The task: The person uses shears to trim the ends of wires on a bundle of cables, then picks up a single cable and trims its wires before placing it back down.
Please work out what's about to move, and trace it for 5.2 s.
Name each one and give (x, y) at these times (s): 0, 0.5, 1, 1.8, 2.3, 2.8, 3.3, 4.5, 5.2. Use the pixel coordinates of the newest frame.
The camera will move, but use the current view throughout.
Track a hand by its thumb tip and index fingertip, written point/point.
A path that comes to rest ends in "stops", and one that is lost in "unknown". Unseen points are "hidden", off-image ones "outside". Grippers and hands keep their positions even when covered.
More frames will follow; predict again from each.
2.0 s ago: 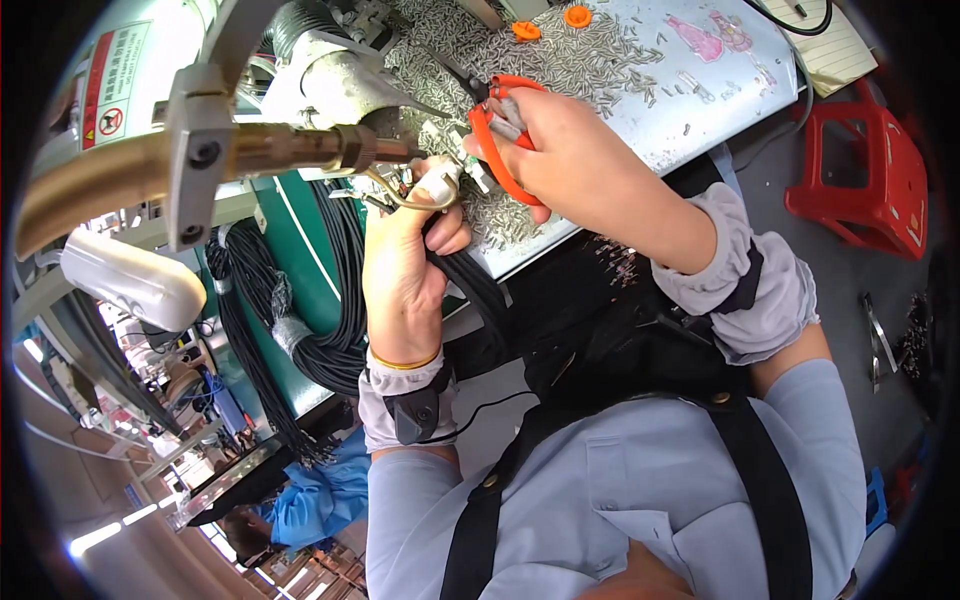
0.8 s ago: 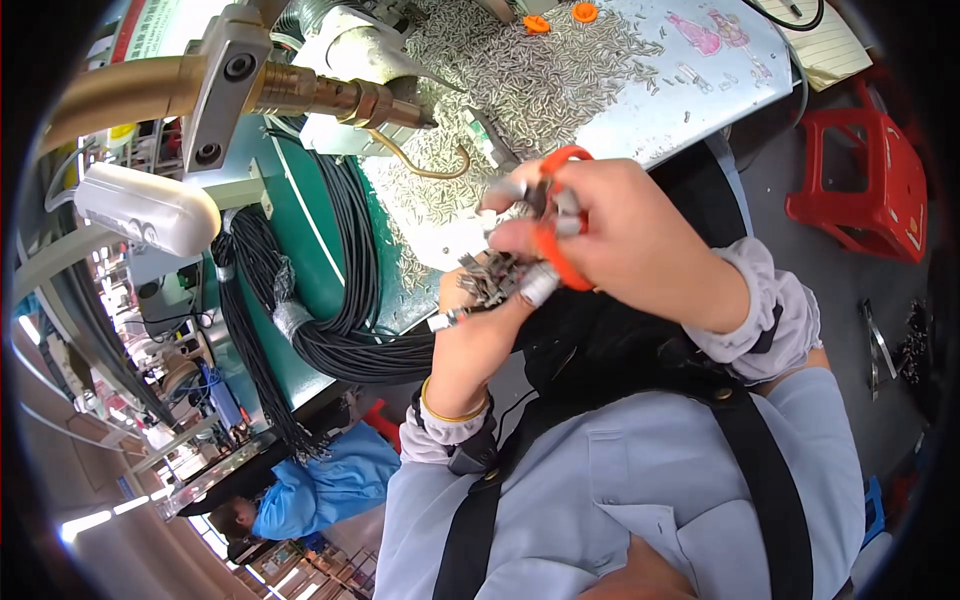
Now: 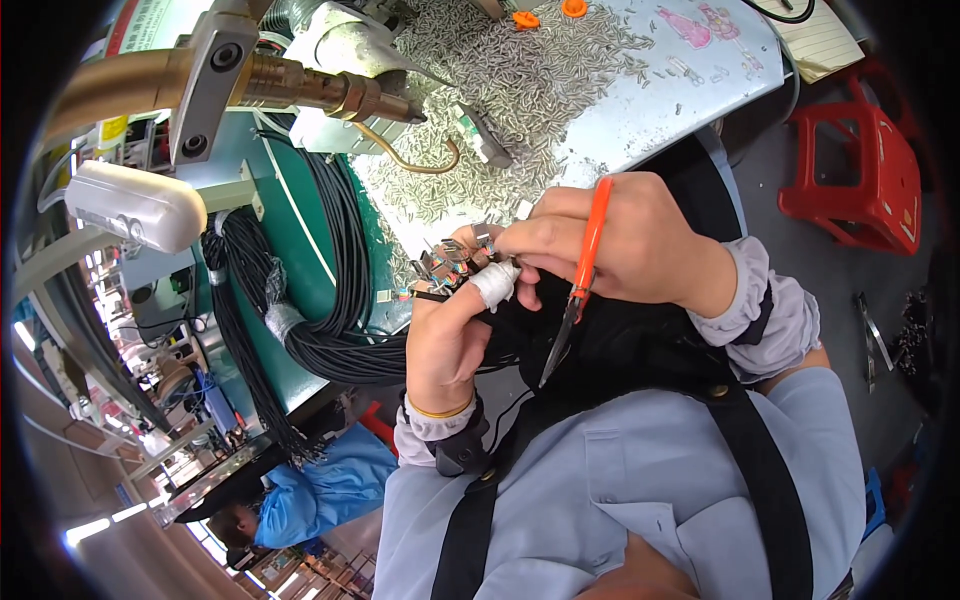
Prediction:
orange-handled shears: (582, 285) (590, 271) (603, 257) (600, 256) (570, 249) (581, 192) (488, 92) (535, 199) (599, 250)
bundle of black cables: (442, 300) (450, 303) (456, 302) (470, 309) (441, 300) (461, 261) (454, 250) (456, 303) (456, 308)
left hand: (499, 274)/(502, 236) (512, 278)/(500, 246) (513, 267)/(496, 240) (522, 263)/(502, 240) (488, 251)/(475, 238) (443, 175)/(444, 162) (429, 160)/(431, 158) (515, 272)/(518, 231) (508, 271)/(489, 241)
right hand: (539, 258)/(509, 234) (543, 239)/(536, 229) (549, 243)/(545, 228) (552, 254)/(549, 236) (552, 273)/(581, 252) (533, 215)/(561, 218) (491, 125)/(496, 126) (535, 223)/(518, 208) (544, 246)/(529, 226)

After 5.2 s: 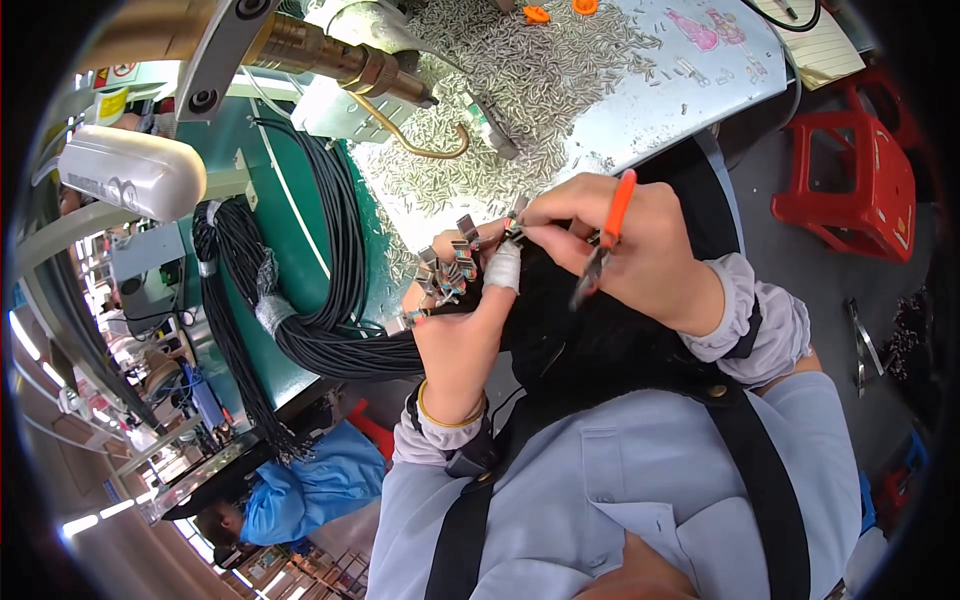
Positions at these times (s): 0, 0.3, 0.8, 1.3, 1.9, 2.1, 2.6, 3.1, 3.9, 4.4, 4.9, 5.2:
orange-handled shears: (605, 243) (581, 234) (576, 179) (540, 246) (501, 73) (501, 77) (513, 79) (533, 199) (578, 209) (570, 204) (543, 235) (566, 135)
bundle of black cables: (456, 300) (456, 300) (441, 290) (425, 273) (456, 234) (453, 236) (457, 242) (451, 281) (438, 278) (440, 282) (425, 267) (466, 245)
left hand: (510, 263)/(492, 232) (515, 257)/(490, 229) (499, 253)/(477, 230) (474, 236)/(460, 223) (437, 135)/(440, 134) (431, 135)/(440, 136) (440, 149)/(447, 147) (507, 237)/(498, 213) (500, 250)/(485, 222) (495, 236)/(478, 221) (476, 222)/(464, 211) (448, 148)/(446, 148)
right hand: (548, 238)/(536, 217) (550, 233)/(548, 218) (520, 231)/(530, 229) (530, 276)/(574, 258) (482, 113)/(508, 119) (479, 115)/(507, 122) (485, 119)/(508, 118) (514, 196)/(507, 163) (544, 222)/(534, 197) (531, 218)/(540, 208) (531, 260)/(578, 246) (524, 167)/(550, 170)

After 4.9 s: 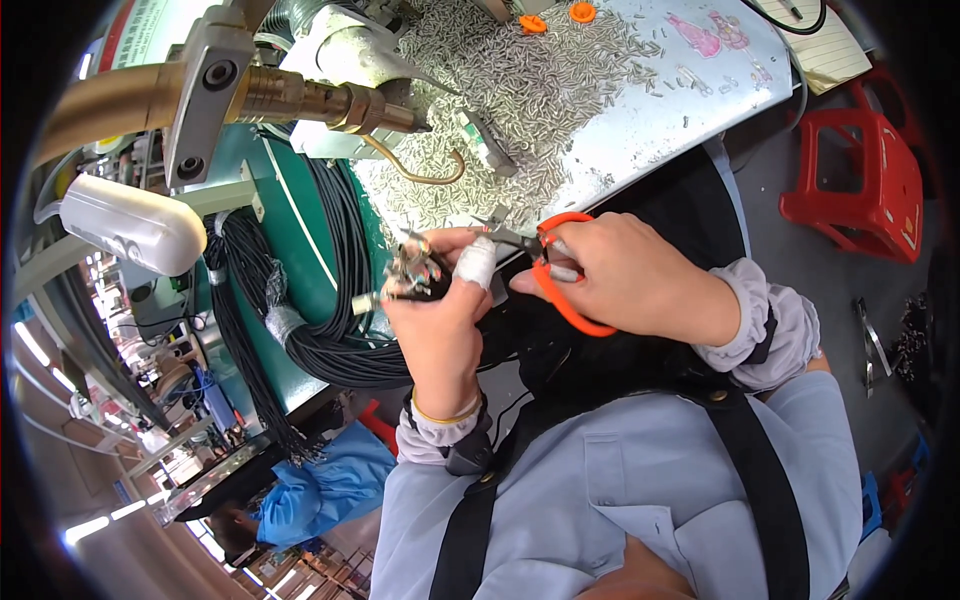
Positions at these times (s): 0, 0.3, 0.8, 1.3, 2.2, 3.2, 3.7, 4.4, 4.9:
orange-handled shears: (542, 252) (562, 153) (487, 107) (496, 110) (663, 251) (652, 288) (664, 283) (628, 253) (621, 267)
bundle of black cables: (426, 288) (465, 265) (454, 257) (461, 266) (490, 356) (474, 347) (495, 345) (461, 330) (456, 323)
left hand: (474, 242)/(462, 231) (445, 170)/(443, 168) (432, 165)/(437, 167) (442, 173)/(444, 168) (578, 298)/(573, 267) (560, 298)/(566, 270) (585, 290)/(598, 272) (530, 294)/(521, 273) (516, 295)/(501, 267)
right hand: (530, 277)/(577, 262) (520, 188)/(547, 188) (499, 132)/(510, 126) (493, 140)/(517, 141) (595, 262)/(605, 257) (596, 279)/(586, 267) (617, 272)/(618, 265) (571, 265)/(559, 258) (560, 278)/(558, 258)

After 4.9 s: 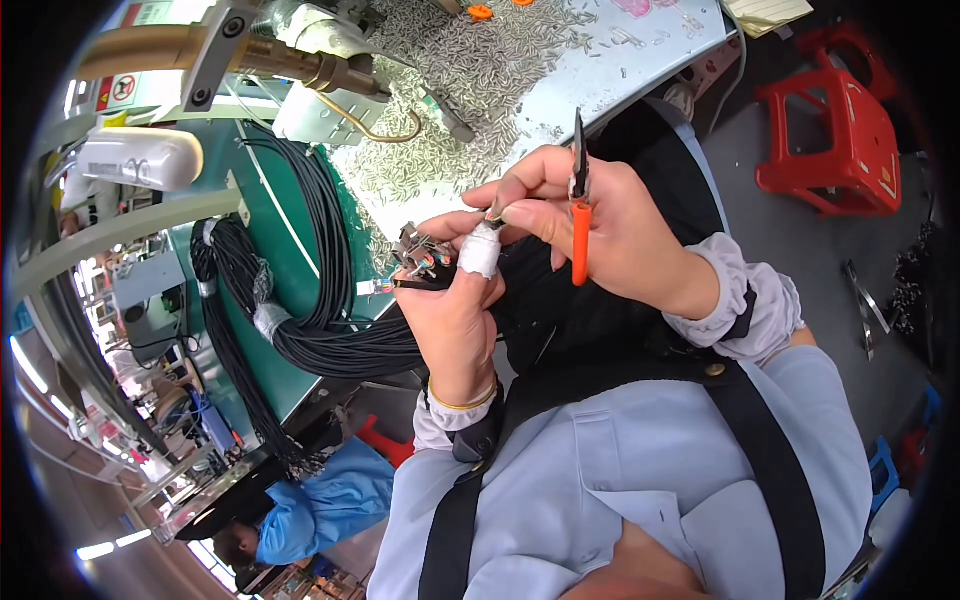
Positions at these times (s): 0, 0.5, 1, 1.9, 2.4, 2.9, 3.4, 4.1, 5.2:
orange-handled shears: (581, 202) (529, 233) (506, 64) (447, 86) (489, 96) (518, 209) (532, 187) (545, 249) (553, 245)
bundle of black cables: (429, 276) (425, 278) (450, 231) (431, 213) (429, 233) (416, 304) (433, 295) (416, 305) (451, 280)
left hand: (485, 244)/(469, 220) (470, 230)/(453, 211) (411, 145)/(411, 138) (408, 143)/(404, 143) (414, 172)/(427, 152) (507, 257)/(510, 218) (495, 257)/(493, 221) (487, 252)/(480, 239) (501, 235)/(485, 217)
right hand: (521, 217)/(520, 204) (515, 261)/(548, 231) (482, 105)/(494, 109) (457, 106)/(471, 106) (462, 121)/(481, 125) (503, 209)/(513, 199) (498, 212)/(496, 198) (524, 241)/(511, 222) (531, 209)/(532, 198)

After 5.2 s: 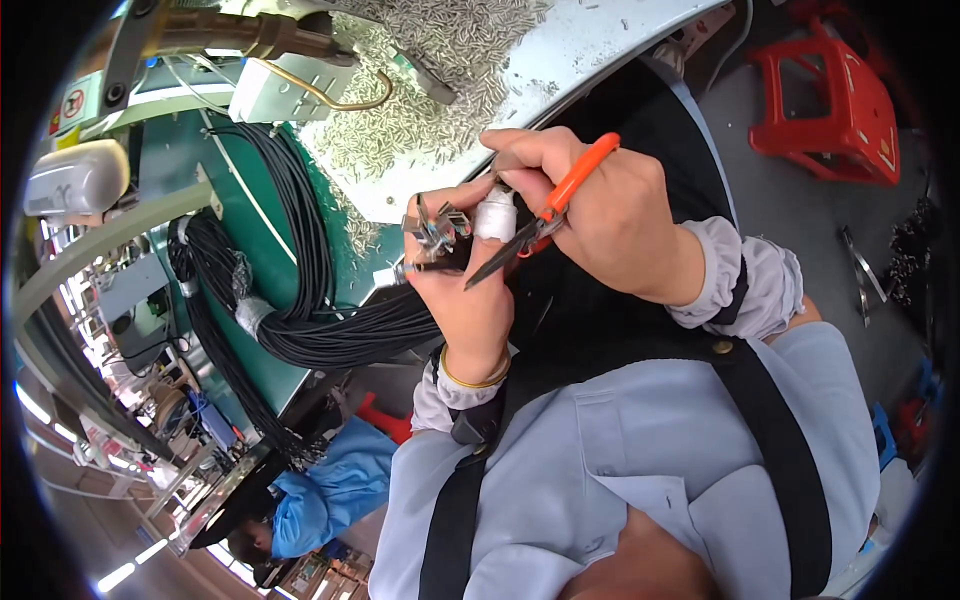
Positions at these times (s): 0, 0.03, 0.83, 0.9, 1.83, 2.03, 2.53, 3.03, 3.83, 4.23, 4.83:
orange-handled shears: (552, 213) (552, 212) (556, 161) (552, 168) (451, 24) (416, 31) (424, 39) (489, 55) (512, 131) (530, 162) (540, 164)
bundle of black cables: (438, 258) (439, 263) (415, 246) (415, 245) (423, 195) (413, 193) (409, 191) (405, 212) (396, 235) (391, 261) (383, 252)
left hand: (492, 204)/(473, 184) (493, 204)/(469, 185) (472, 195)/(449, 177) (473, 196)/(450, 178) (379, 96)/(379, 101) (377, 97)/(377, 105) (375, 106)/(381, 110) (409, 162)/(414, 138) (448, 209)/(445, 185) (453, 207)/(422, 194) (447, 207)/(423, 191)
right hand: (525, 173)/(526, 161) (526, 175)/(527, 162) (537, 194)/(563, 161) (535, 207)/(566, 167) (435, 59)/(472, 55) (418, 48)/(448, 52) (425, 65)/(451, 62) (453, 84)/(471, 92) (477, 150)/(482, 146) (472, 190)/(467, 176) (476, 176)/(476, 170)

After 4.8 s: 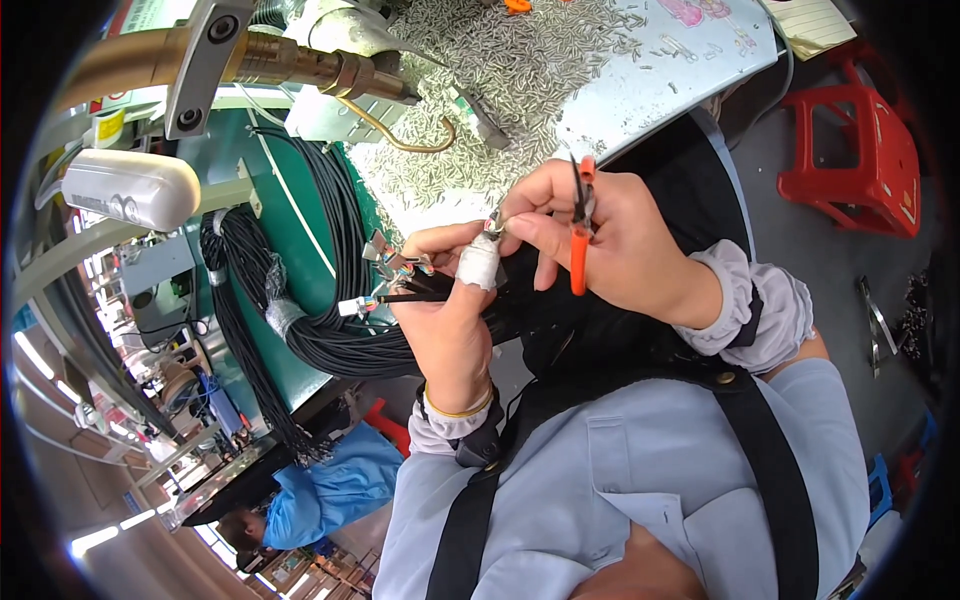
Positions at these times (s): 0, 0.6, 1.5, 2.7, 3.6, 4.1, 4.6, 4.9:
orange-handled shears: (581, 222) (534, 239) (477, 73) (557, 180) (509, 125) (511, 35) (476, 62) (483, 71)
bundle of black cables: (426, 286) (414, 267) (453, 227) (418, 277) (456, 267) (462, 264) (460, 233) (455, 229)
left hand: (490, 252)/(468, 232) (456, 231)/(447, 220) (426, 138)/(423, 138) (466, 255)/(460, 229) (417, 194)/(417, 189) (424, 182)/(426, 178) (429, 135)/(430, 133) (428, 140)/(429, 136)
right hand: (521, 228)/(521, 221) (519, 272)/(550, 257) (481, 101)/(499, 109) (509, 217)/(513, 230) (574, 132)/(579, 116) (554, 58)/(556, 38) (477, 100)/(495, 110) (474, 95)/(500, 104)

